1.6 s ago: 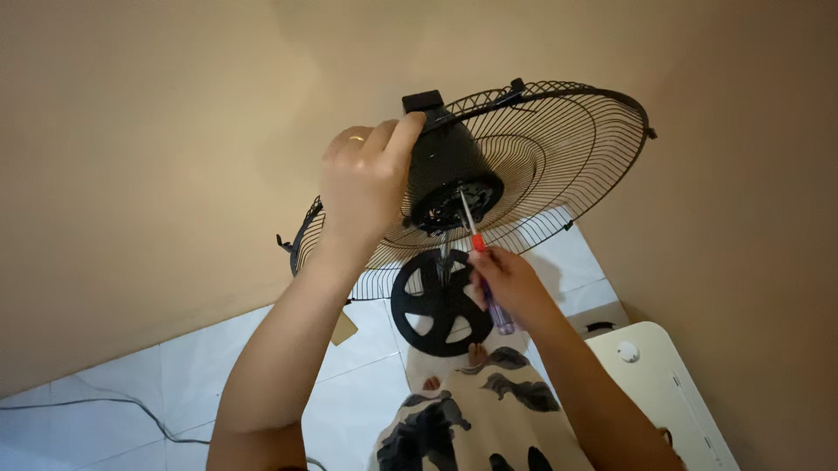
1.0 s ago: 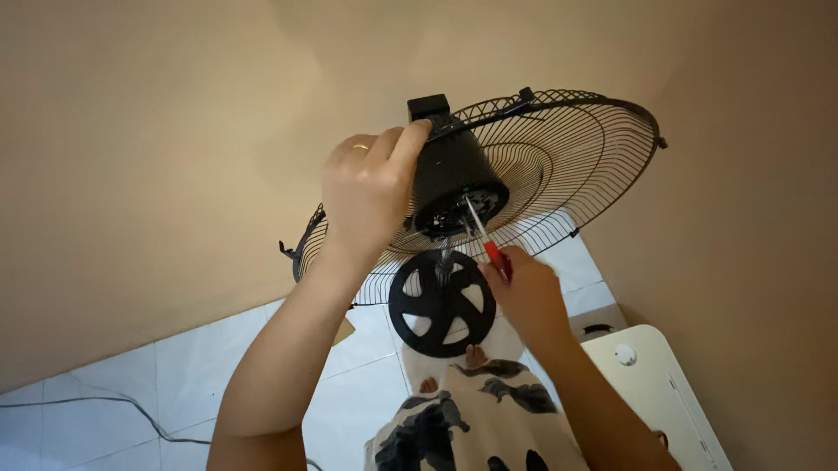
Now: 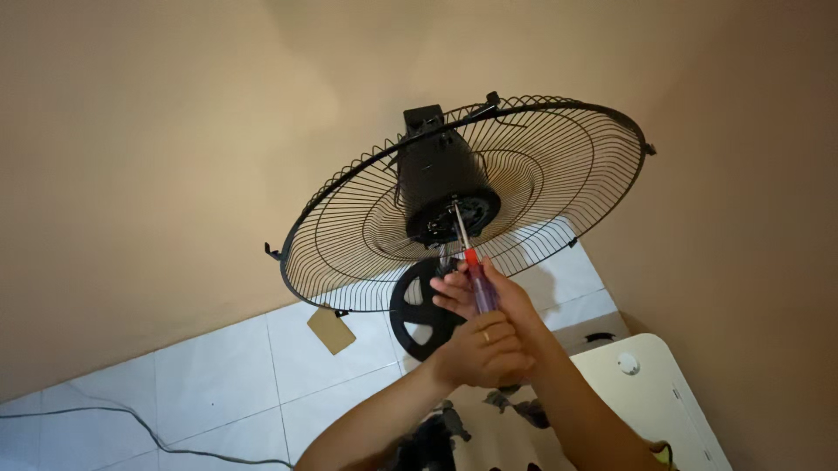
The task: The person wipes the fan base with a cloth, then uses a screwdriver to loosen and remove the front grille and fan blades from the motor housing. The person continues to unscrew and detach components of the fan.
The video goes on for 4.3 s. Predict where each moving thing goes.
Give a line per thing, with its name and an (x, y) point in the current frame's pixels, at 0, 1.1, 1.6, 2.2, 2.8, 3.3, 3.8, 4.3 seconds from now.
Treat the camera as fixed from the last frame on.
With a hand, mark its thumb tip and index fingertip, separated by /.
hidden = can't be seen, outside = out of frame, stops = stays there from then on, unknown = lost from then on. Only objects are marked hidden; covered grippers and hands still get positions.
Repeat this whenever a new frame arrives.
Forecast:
screwdriver with red and purple handle: (475, 267) (495, 267) (491, 263) (479, 308) (547, 345) (610, 436) (604, 391) (610, 390)
black wire fan grille: (463, 201) (463, 201) (467, 200) (469, 202) (400, 227) stops
left hand: (528, 367)/(533, 360) (445, 150)/(429, 69) (437, 138)/(443, 126) (436, 138)/(442, 125) (579, 309)/(593, 295) (596, 414)/(600, 403) (583, 406)/(581, 400) (580, 387)/(584, 383)
right hand: (488, 258)/(462, 271) (483, 274)/(499, 278) (485, 262)/(491, 290) (478, 308)/(465, 287) (539, 343)/(545, 320) (599, 431)/(596, 433) (602, 384)/(601, 394) (606, 379)/(601, 385)

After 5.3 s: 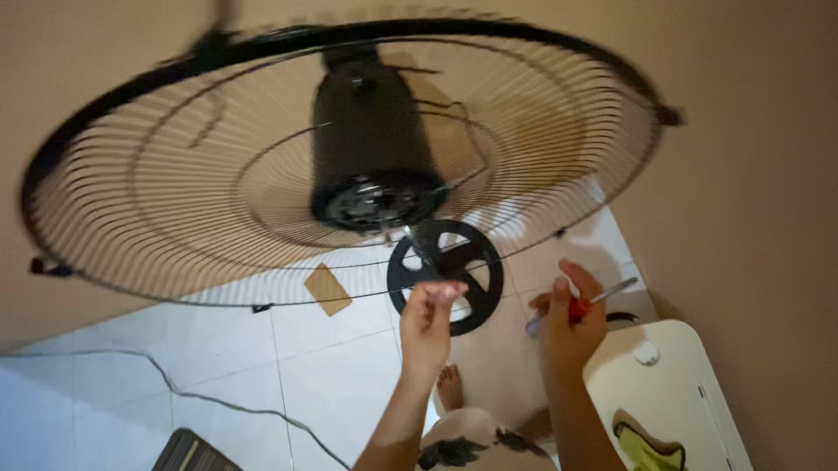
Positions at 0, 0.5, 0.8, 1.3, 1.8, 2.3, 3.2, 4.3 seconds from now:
screwdriver with red and purple handle: (579, 309) (644, 240) (655, 221) (647, 227) (647, 228) (643, 227) (480, 313) (460, 308)
black wire fan grille: (354, 170) (391, 168) (377, 161) (379, 159) (388, 160) (377, 162) (385, 176) (385, 176)
left hand: (447, 288)/(454, 288) (443, 248)/(421, 214) (450, 240)/(416, 205) (455, 234)/(415, 196) (456, 233)/(419, 193) (458, 235)/(411, 196) (432, 227)/(427, 221) (419, 226)/(429, 218)
right hand: (559, 279)/(568, 262) (639, 199)/(635, 203) (644, 182)/(640, 193) (639, 190)/(633, 200) (639, 190)/(635, 204) (640, 191)/(636, 200) (468, 327)/(476, 285) (444, 320)/(456, 278)

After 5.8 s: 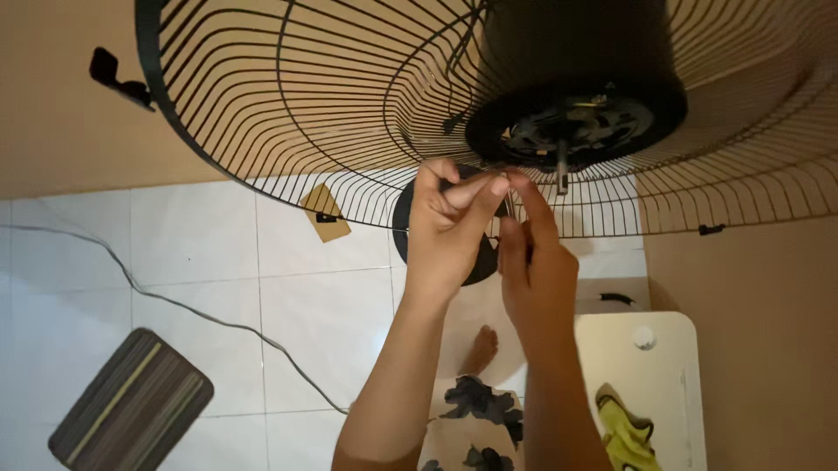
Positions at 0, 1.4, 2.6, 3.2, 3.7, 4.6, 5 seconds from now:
screwdriver with red and purple handle: (515, 242) (494, 241) (496, 236) (503, 244) (494, 224) (457, 231) (475, 231)
black wire fan grille: (550, 92) (547, 79) (579, 69) hidden hidden hidden hidden
small metal screw: (504, 174) (511, 142) (516, 117) (521, 105) (503, 101) stops
left hand: (494, 182)/(459, 179) (359, 217)/(377, 191) (367, 212)/(386, 186) (459, 276)/(492, 277) (500, 325)/(490, 315) (389, 270)/(419, 270) (464, 196)/(512, 214)
right hand: (507, 219)/(524, 175) (505, 167)/(507, 147) (514, 147)/(513, 133) (519, 149)/(513, 151) (480, 251)/(491, 230) (462, 251)/(438, 251) (460, 249)/(452, 255)

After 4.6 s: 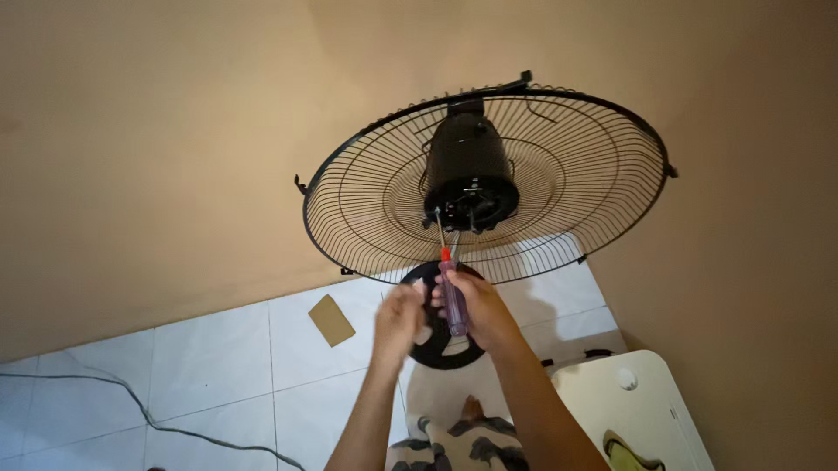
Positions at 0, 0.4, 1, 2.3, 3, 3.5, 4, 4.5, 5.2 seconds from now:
screwdriver with red and purple handle: (448, 268) (456, 263) (460, 265) (459, 270) (459, 268) (460, 272) (463, 275) (468, 269) (463, 262)
left hand: (419, 292)/(432, 294) (448, 247)/(471, 256) (459, 250)/(476, 258) (458, 265)/(476, 262) (458, 264)/(470, 261) (461, 262)/(484, 256) (468, 266)/(481, 262) (477, 266)/(479, 260) (473, 255)/(481, 258)
right hand: (452, 275)/(441, 282) (450, 270)/(448, 277) (456, 272)/(457, 271) (474, 286)/(453, 296) (473, 290)/(460, 298) (470, 292)/(450, 305) (472, 295)/(452, 296) (469, 297)/(473, 293) (460, 294)/(464, 286)

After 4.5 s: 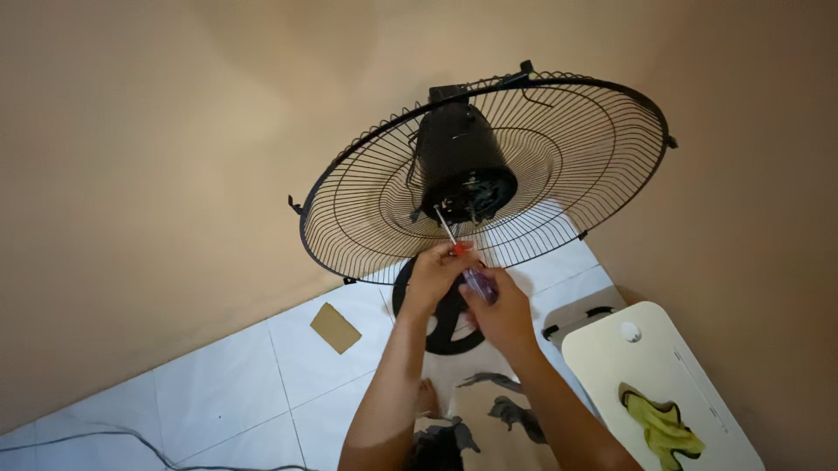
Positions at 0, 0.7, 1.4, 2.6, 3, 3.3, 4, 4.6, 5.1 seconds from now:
screwdriver with red and purple handle: (462, 256) (456, 250) (452, 252) (458, 247) (458, 251) (461, 251) (458, 288) (586, 399) (646, 405)
left hand: (471, 252)/(473, 245) (465, 242)/(474, 242) (460, 244)/(470, 247) (475, 245)/(455, 259) (463, 248)/(465, 253) (426, 236)/(431, 225) (438, 241)/(436, 215) (563, 385)/(568, 387) (620, 410)/(621, 396)
right hand: (467, 285)/(471, 280) (458, 284)/(461, 274) (460, 277)/(457, 290) (471, 267)/(465, 288) (456, 278)/(469, 278) (454, 261)/(471, 265) (449, 296)/(457, 278) (579, 380)/(573, 393) (642, 396)/(636, 401)

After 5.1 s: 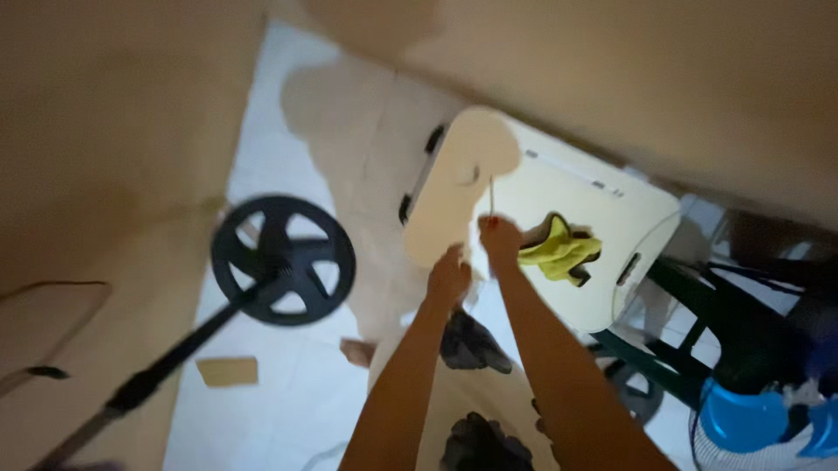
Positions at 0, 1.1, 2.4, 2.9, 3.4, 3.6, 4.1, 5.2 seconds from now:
screwdriver with red and purple handle: (492, 225) (481, 195) (305, 376) outside outside outside outside outside
small metal screw: hidden hidden (270, 401) outside outside outside outside outside
left hand: (465, 261)/(461, 242) (456, 247)/(455, 241) (274, 404)/(275, 390) outside outside outside outside outside
right hand: (483, 221)/(482, 228) (470, 189)/(474, 188) (282, 409)/(283, 395) outside outside outside outside outside

